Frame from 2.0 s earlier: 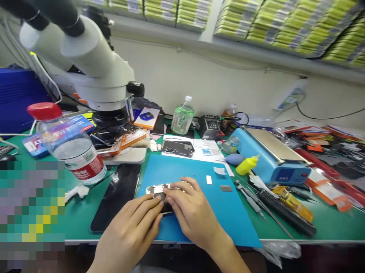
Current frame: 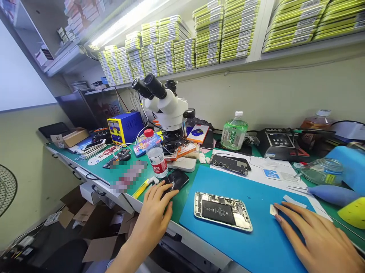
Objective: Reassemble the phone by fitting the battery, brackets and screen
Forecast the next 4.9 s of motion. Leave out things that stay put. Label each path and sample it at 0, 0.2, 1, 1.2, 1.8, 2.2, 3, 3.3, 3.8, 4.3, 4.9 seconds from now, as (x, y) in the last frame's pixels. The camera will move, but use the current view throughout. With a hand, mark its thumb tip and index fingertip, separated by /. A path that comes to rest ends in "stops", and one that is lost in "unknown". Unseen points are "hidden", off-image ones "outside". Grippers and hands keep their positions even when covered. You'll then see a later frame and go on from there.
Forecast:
black phone screen assembly: (230, 164) (230, 164) (230, 165) (230, 166) (217, 176) (216, 185) (215, 186) (214, 185) (212, 187) stops
right hand: (280, 223)/(274, 206) (278, 219)/(273, 206) (285, 219)/(279, 205) (287, 219)/(280, 205) (286, 220)/(280, 206) (247, 219)/(239, 213) (221, 209)/(214, 205) (220, 210)/(212, 205) (217, 207)/(210, 204) stops

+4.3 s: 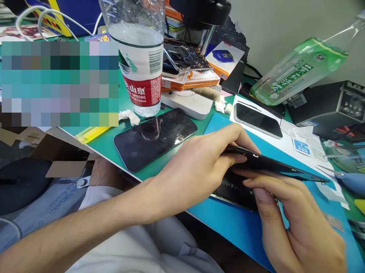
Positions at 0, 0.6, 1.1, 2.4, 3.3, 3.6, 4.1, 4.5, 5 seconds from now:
left hand: (241, 155)/(259, 158) (238, 154)/(255, 159) (236, 153)/(255, 157) (236, 149)/(251, 150) (236, 151)/(252, 156) (236, 150)/(250, 156) (236, 150)/(250, 155) (241, 152)/(255, 155) (243, 153)/(254, 155)
right hand: (256, 190)/(242, 180) (254, 190)/(241, 181) (250, 189)/(236, 178) (259, 190)/(246, 182) (251, 188)/(239, 179) (246, 189)/(234, 178) (244, 188)/(230, 175) (264, 197)/(255, 188) (261, 197)/(253, 188)

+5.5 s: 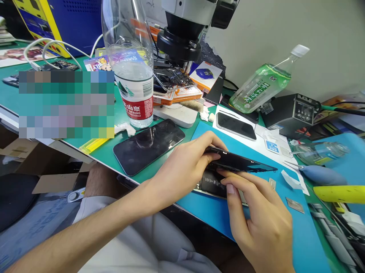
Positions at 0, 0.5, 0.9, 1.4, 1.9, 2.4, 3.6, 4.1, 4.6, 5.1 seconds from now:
left hand: (215, 153)/(226, 153) (213, 153)/(227, 154) (213, 153)/(228, 154) (212, 151)/(226, 151) (215, 153)/(227, 152) (214, 154)/(227, 153) (214, 155)/(218, 150) (212, 155)/(223, 152) stops
right hand: (229, 186)/(223, 179) (228, 183)/(221, 176) (229, 182)/(220, 175) (232, 183)/(223, 176) (226, 183)/(216, 174) (227, 181)/(215, 174) (295, 203)/(287, 200) (260, 194)/(252, 187) (258, 194)/(247, 183) (252, 195)/(244, 184)

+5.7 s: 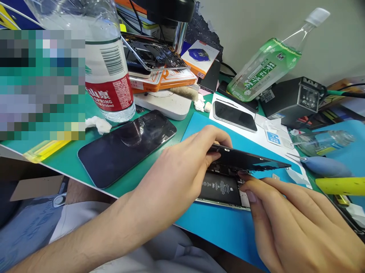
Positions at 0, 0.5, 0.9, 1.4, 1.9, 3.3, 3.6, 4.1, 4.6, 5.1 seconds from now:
black phone screen assembly: (246, 160) (246, 160) (247, 160) (238, 162) (241, 164) (255, 160) (246, 158) (244, 159) (243, 159) (241, 158)
small silver metal bracket: (276, 177) (276, 177) (276, 177) (276, 177) (276, 177) (238, 179) (236, 177) (235, 176) stops
left hand: (211, 152)/(230, 150) (211, 152)/(230, 150) (211, 152)/(227, 149) (211, 157)/(221, 144) (212, 159)/(231, 136) (233, 166)/(259, 155) (247, 185)/(246, 179) (247, 195)/(260, 192) (247, 194)/(259, 192) (242, 194)/(259, 191)
right hand: (253, 197)/(241, 186) (257, 194)/(244, 187) (268, 202)/(257, 191) (285, 215)/(260, 210) (334, 208)/(309, 187) (264, 182)/(253, 179) (267, 182)/(254, 180) (266, 180)/(255, 181) (264, 180)/(255, 181) (262, 179)/(253, 180)

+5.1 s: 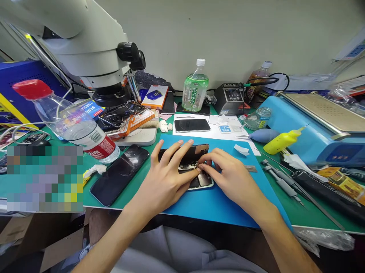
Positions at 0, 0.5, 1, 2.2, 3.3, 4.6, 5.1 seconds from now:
grey precision screwdriver: (286, 187) (286, 187) (286, 187) (286, 187) (286, 187) (283, 175) (294, 178)
right hand: (202, 162)/(200, 165) (202, 163)/(200, 165) (201, 162)/(200, 164) (202, 163)/(198, 165) (215, 171)/(202, 167) (275, 168)/(273, 166) (280, 173)/(278, 168)

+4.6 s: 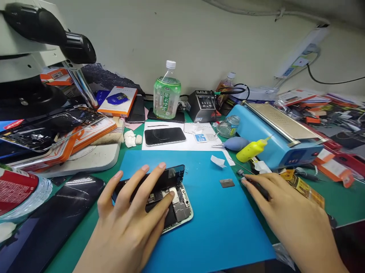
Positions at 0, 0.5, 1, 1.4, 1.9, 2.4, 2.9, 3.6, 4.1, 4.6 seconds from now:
grey precision screwdriver: (257, 187) (270, 195) (253, 196) stops
grey precision screwdriver: (250, 177) (250, 177) (250, 177) (263, 190) (270, 155) (221, 155) (187, 194) (190, 188) stops
right hand: (251, 182)/(247, 177) (258, 192)/(254, 182) (253, 193)/(246, 187) (260, 191)/(251, 184) (257, 157)/(253, 155) (221, 149)/(217, 140) (192, 182)/(199, 159) (187, 183)/(197, 162) stops

